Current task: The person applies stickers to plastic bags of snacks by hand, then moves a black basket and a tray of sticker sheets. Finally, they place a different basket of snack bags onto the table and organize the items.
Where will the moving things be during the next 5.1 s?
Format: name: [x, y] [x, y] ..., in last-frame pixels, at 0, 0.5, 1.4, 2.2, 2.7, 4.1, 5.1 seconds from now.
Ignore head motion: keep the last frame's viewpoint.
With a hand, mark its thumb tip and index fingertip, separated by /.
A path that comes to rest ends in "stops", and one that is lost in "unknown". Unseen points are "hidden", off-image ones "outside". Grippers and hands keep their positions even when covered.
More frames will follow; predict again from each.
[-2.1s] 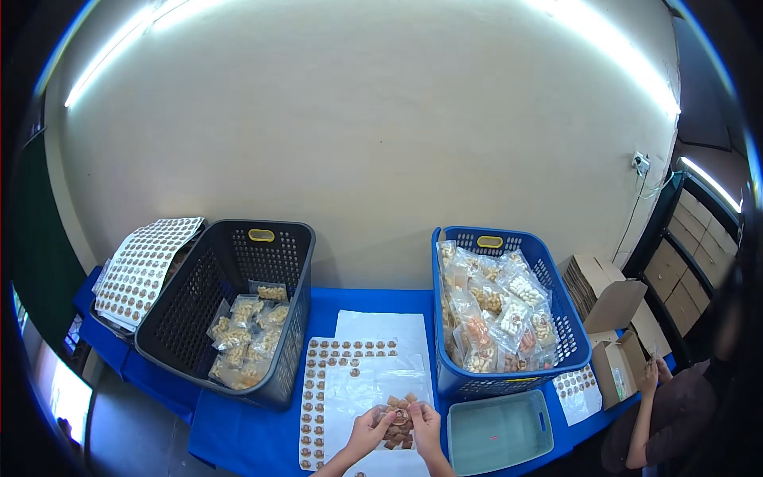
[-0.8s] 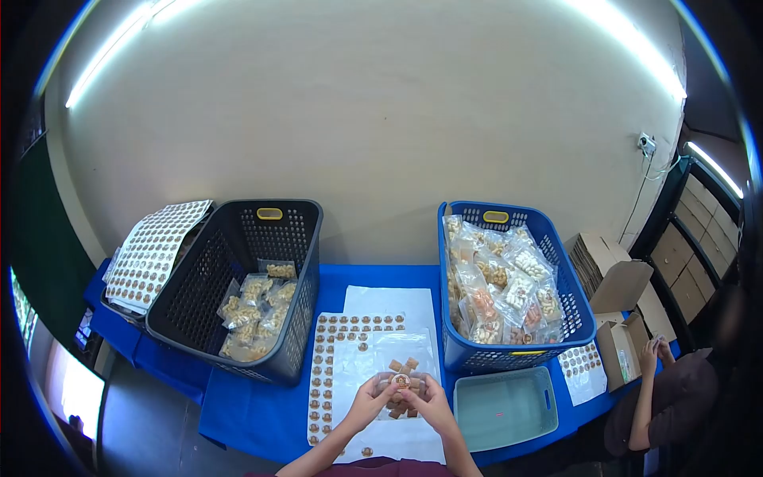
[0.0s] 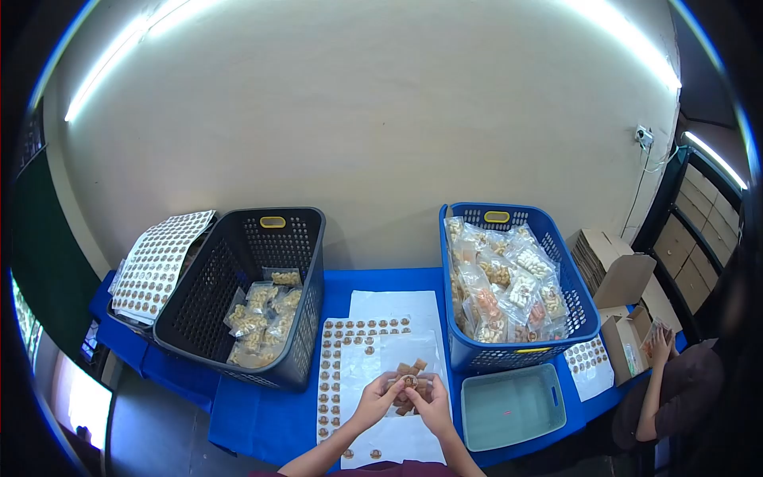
clear bag of brown square snacks: [409, 383] [390, 374] [377, 376] [373, 405] [383, 400] [352, 356] [544, 289]
left hand: [402, 384]/[404, 376] [367, 351]/[372, 351] [373, 358]/[371, 360] [388, 372]/[391, 368] [391, 391]/[391, 388] [329, 327]/[333, 339] [316, 380]/[329, 375]
right hand: [408, 389]/[416, 379] [395, 389]/[407, 369] [381, 375]/[385, 376] [388, 404]/[385, 398] [397, 394]/[403, 394] [438, 403]/[432, 410] [552, 321]/[554, 316]

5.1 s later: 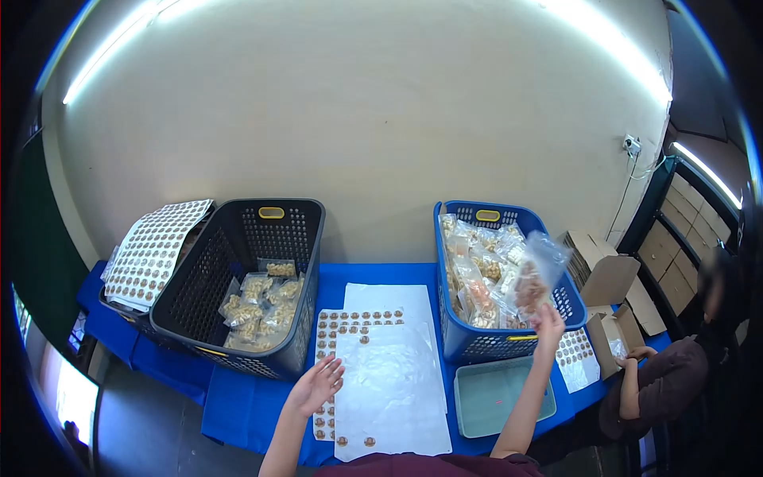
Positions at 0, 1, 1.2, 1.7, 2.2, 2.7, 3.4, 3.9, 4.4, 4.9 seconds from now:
clear bag of orange ball snacks: hidden [265, 356] [265, 356] [265, 356] [262, 350] [245, 326] [373, 324] [368, 384] [360, 396] [333, 399]
left hand: [322, 364]/[333, 359] [207, 358]/[211, 355] [184, 345]/[188, 343] [162, 310]/[162, 304] [172, 311]/[173, 302] [170, 313]/[173, 307] [171, 312]/[176, 312] [302, 376]/[310, 371] [350, 385]/[365, 391] [323, 401]/[344, 393]
right hand: [543, 308]/[545, 304] [461, 300]/[480, 277] [356, 290]/[390, 253] [200, 273]/[197, 236] [245, 345]/[232, 328] [233, 315]/[237, 315] [330, 332]/[330, 322] [369, 381]/[360, 380] [370, 397]/[369, 406] [364, 337]/[369, 331]

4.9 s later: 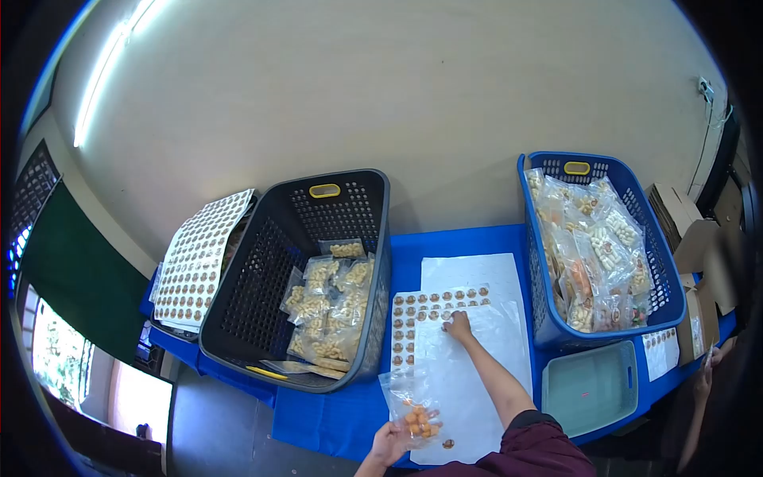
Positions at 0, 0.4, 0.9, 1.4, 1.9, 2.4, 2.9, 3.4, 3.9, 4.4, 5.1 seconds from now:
clear bag of orange ball snacks: [412, 408] [409, 420] [412, 408] [422, 414] [486, 402] [490, 422] [454, 439] [431, 446] [434, 450] [470, 457] [456, 444]
round brown sticker: hidden hidden [447, 316] [450, 325] [553, 423] [498, 457] [439, 463] [406, 471] [413, 476] outside [447, 469]
left hand: [401, 427]/[425, 410] [406, 438]/[423, 423] [415, 420]/[429, 410] [432, 426]/[432, 438] [492, 420]/[499, 407] [478, 448]/[497, 432] [429, 466]/[445, 460] [398, 473]/[413, 464] outside/[412, 466] outside [449, 463]/[450, 459]
right hand: [446, 324]/[452, 315] [448, 322]/[451, 313] [440, 319]/[447, 315] [452, 324]/[449, 322] [559, 429]/[559, 422] [502, 464]/[506, 453] [444, 470]/[461, 460] outside/[416, 467] outside/[422, 474] outside [444, 474]/[452, 465]

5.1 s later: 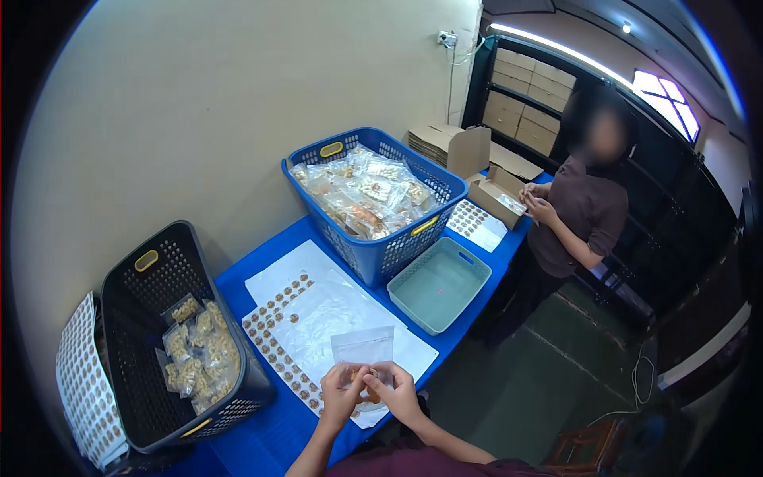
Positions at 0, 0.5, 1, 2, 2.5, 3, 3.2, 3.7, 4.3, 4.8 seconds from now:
clear bag of orange ball snacks: [366, 372] [356, 374] [340, 351] [371, 325] [395, 305] [396, 303] [403, 289] [386, 321] [369, 380] [410, 296]
round brown sticker: [368, 376] [360, 377] [343, 355] [373, 326] hidden hidden hidden hidden hidden [413, 296]
left hand: [364, 369]/[363, 369] [354, 374]/[359, 370] [339, 359]/[339, 351] [374, 331]/[369, 326] [397, 307]/[394, 306] [398, 300]/[399, 305] [408, 291]/[407, 291] [390, 309]/[386, 311] [365, 381]/[361, 381] [414, 299]/[406, 297]
right hand: [368, 378]/[369, 371] [367, 370]/[363, 374] [347, 360]/[344, 352] [381, 323]/[373, 323] [401, 305]/[397, 307] [405, 303]/[399, 299] [410, 298]/[407, 292] [389, 315]/[387, 316] [376, 379]/[367, 375] [417, 296]/[409, 297]

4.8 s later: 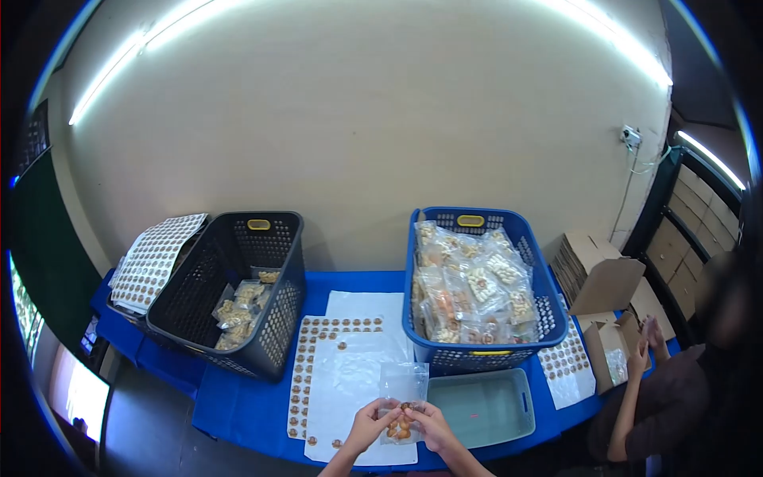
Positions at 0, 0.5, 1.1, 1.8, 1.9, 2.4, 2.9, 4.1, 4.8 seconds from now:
clear bag of orange ball snacks: [402, 407] [454, 401] [431, 412] [349, 435] [333, 435] [288, 400] [308, 452] [330, 367] [452, 366]
round brown sticker: [404, 409] [415, 412] [429, 416] hidden hidden hidden hidden [333, 368] [453, 368]
left hand: [398, 412]/[398, 405] [447, 408]/[447, 400] [419, 377]/[427, 384] [349, 426]/[348, 426] [336, 428]/[335, 430] [283, 367]/[287, 381] [335, 444]/[343, 444] [311, 328]/[319, 340] [443, 390]/[444, 374]
right hand: [407, 412]/[403, 406] [457, 399]/[453, 402] [423, 421]/[428, 417] [344, 439]/[359, 430] [334, 436]/[345, 438] [310, 451]/[318, 456] [308, 457]/[311, 449] [429, 394]/[426, 393] [457, 402]/[452, 398]

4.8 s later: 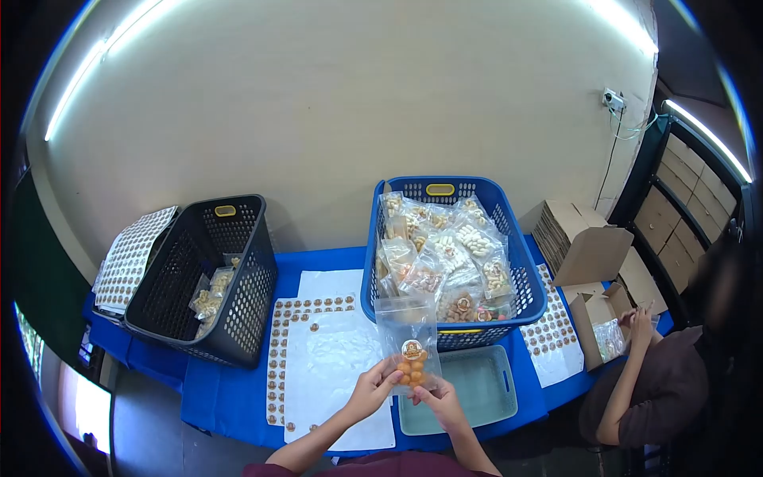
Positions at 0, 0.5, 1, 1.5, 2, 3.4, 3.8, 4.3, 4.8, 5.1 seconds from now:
clear bag of orange ball snacks: [409, 348] [576, 320] [453, 310] hidden hidden hidden hidden hidden hidden hidden
round brown sticker: [411, 351] [580, 318] hidden hidden hidden hidden hidden hidden hidden hidden
black basket with yellow handles holding snack bags: [205, 280] [205, 280] [205, 280] [198, 291] [199, 311] [183, 378] [142, 424] [116, 427] [99, 391] [104, 360]
left hand: [400, 376]/[402, 357] [346, 373]/[348, 359] [196, 341]/[186, 330] [200, 372]/[199, 374] [204, 423]/[201, 421] [130, 464]/[126, 453] unknown
right hand: [417, 389]/[412, 384] [541, 349]/[526, 335] [440, 355]/[431, 361] [355, 390]/[351, 393] [242, 381]/[242, 371] [106, 333]/[121, 317] [84, 390]/[86, 376] [71, 383]/[68, 373] [63, 331]/[63, 327] [83, 301]/[84, 299]

